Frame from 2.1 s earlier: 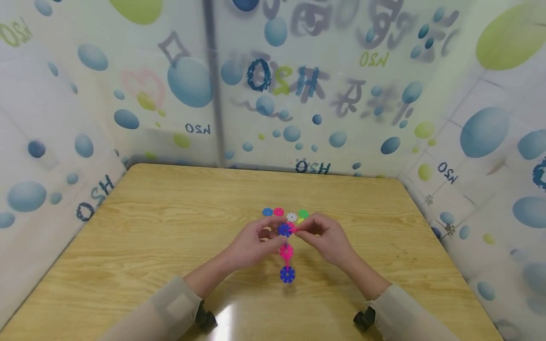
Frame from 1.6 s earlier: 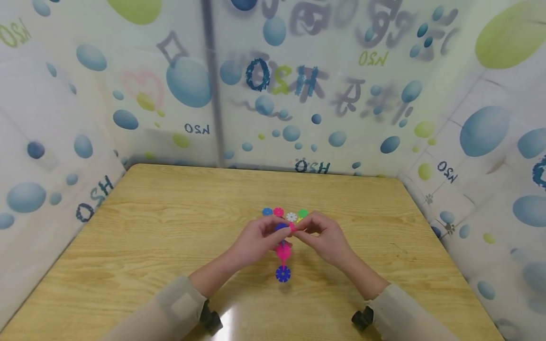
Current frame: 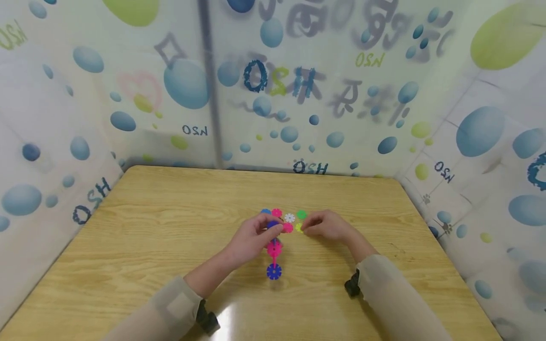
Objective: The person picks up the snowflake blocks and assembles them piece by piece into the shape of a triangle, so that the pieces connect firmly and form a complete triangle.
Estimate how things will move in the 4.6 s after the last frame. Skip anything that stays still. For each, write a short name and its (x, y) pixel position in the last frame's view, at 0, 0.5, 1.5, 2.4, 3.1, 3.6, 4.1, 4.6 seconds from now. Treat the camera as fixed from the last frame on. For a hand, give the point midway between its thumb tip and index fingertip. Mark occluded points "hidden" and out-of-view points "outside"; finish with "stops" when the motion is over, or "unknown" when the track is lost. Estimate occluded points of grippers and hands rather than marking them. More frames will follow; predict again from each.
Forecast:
yellow snowflake block: (299, 227) (302, 228) (296, 230) (292, 233) (290, 232) stops
right hand: (298, 230) (297, 229) (293, 227) (288, 229) (286, 228) (289, 226) (301, 219) (302, 215)

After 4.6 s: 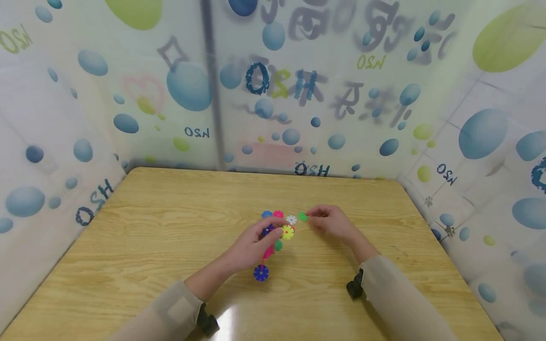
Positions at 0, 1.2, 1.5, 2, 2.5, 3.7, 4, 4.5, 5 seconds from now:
blue and pink snowflake block chain: (268, 253) (265, 237) (265, 237) (266, 237) (266, 237) (266, 236) (266, 235) (266, 236) (267, 253)
light green snowflake block: (303, 217) (304, 217) (305, 220) (304, 225) (298, 229) stops
right hand: (304, 217) (299, 217) (301, 219) (301, 223) (295, 229) stops

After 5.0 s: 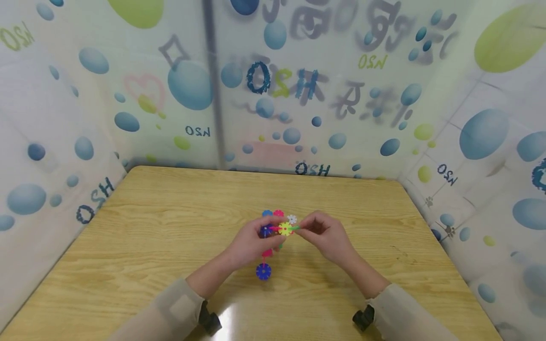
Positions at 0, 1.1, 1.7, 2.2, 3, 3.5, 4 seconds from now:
pink snowflake block: (275, 229) (264, 226) (266, 227) (267, 230) stops
yellow snowflake block: (285, 228) (273, 224) (276, 226) (277, 229) stops
light green snowflake block: (295, 228) (284, 223) (287, 225) (288, 228) stops
pink snowflake block: (291, 229) (291, 229) (290, 230) (294, 233) (302, 229) stops

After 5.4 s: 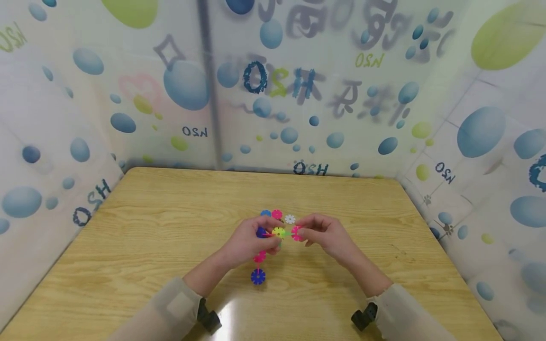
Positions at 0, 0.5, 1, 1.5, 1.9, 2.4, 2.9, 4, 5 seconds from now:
white snowflake block: (290, 219) (290, 219) (290, 219) (289, 219) (292, 220) (296, 223) (307, 229) (302, 229) (304, 221)
right hand: (293, 226) (298, 215) (290, 213) (285, 218) (286, 219) (292, 222) (303, 226) (300, 231) (300, 222)

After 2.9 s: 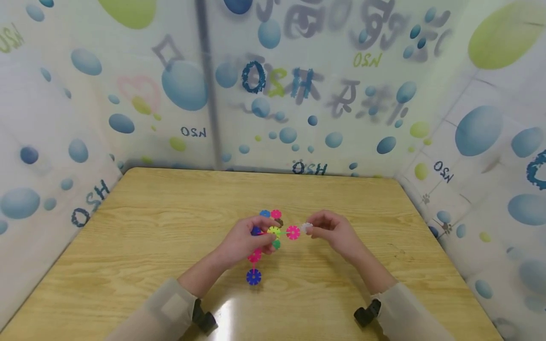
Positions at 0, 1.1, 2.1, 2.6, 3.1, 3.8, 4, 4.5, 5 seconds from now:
blue and pink snowflake block chain: (255, 256) (254, 254) (255, 250) (255, 250) (255, 250) (257, 250) (257, 249) (257, 251) (271, 234)
yellow snowflake block: (274, 232) (273, 230) (274, 225) (273, 225) (273, 225) (274, 226) (275, 225) (277, 228) (291, 217)
light green snowflake block: (284, 232) (283, 230) (283, 224) (283, 225) (282, 225) (284, 225) (284, 224) (286, 227) (300, 216)
pink snowflake block: (293, 232) (292, 230) (293, 223) (292, 223) (293, 223) (293, 224) (294, 222) (295, 225) (310, 218)
white snowflake block: (306, 228) (301, 229) (303, 220) (305, 220) (305, 219) (303, 221) (304, 220) (306, 222) (320, 215)
left hand: (272, 232) (273, 230) (273, 226) (273, 225) (273, 225) (274, 225) (274, 224) (276, 226) (270, 218)

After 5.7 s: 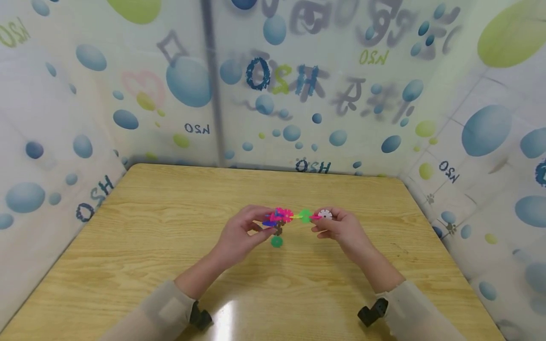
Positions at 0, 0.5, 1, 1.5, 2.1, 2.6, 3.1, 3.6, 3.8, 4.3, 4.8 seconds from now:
blue and pink snowflake block chain: (276, 218) (277, 222) (272, 224) (264, 224) (257, 234) (258, 236) (266, 237) (274, 239) (276, 240) (276, 238) (275, 243)
pink snowflake block: (287, 216) (285, 224) (282, 230) (273, 236) (265, 249) (266, 252) (274, 255) (282, 256) stops
yellow snowflake block: (296, 217) (295, 223) (292, 229) (282, 235) (274, 248) (276, 250) (282, 254) (290, 257) stops
light green snowflake block: (305, 217) (303, 221) (301, 228) (291, 235) (283, 250) (284, 252) (292, 255) (299, 259) stops
pink snowflake block: (316, 217) (314, 221) (311, 228) (300, 234) (292, 250) (294, 250) (301, 253) (309, 259) stops
white snowflake block: (325, 215) (323, 219) (320, 227) (309, 235) (301, 252) (302, 252) (310, 255) (317, 261) stops
teal green snowflake block: (276, 242) (276, 242) (276, 242) (276, 242) (276, 242) (277, 241) (294, 228) (293, 226) (292, 226) (290, 227) (288, 232)
left hand: (270, 223) (272, 223) (270, 222) (261, 222) (256, 229) (257, 231) (264, 233) (272, 236) stops
right hand: (310, 217) (307, 222) (305, 228) (302, 226) (277, 237) (273, 241) (288, 226) (289, 224) (288, 224) (285, 224) (284, 229)

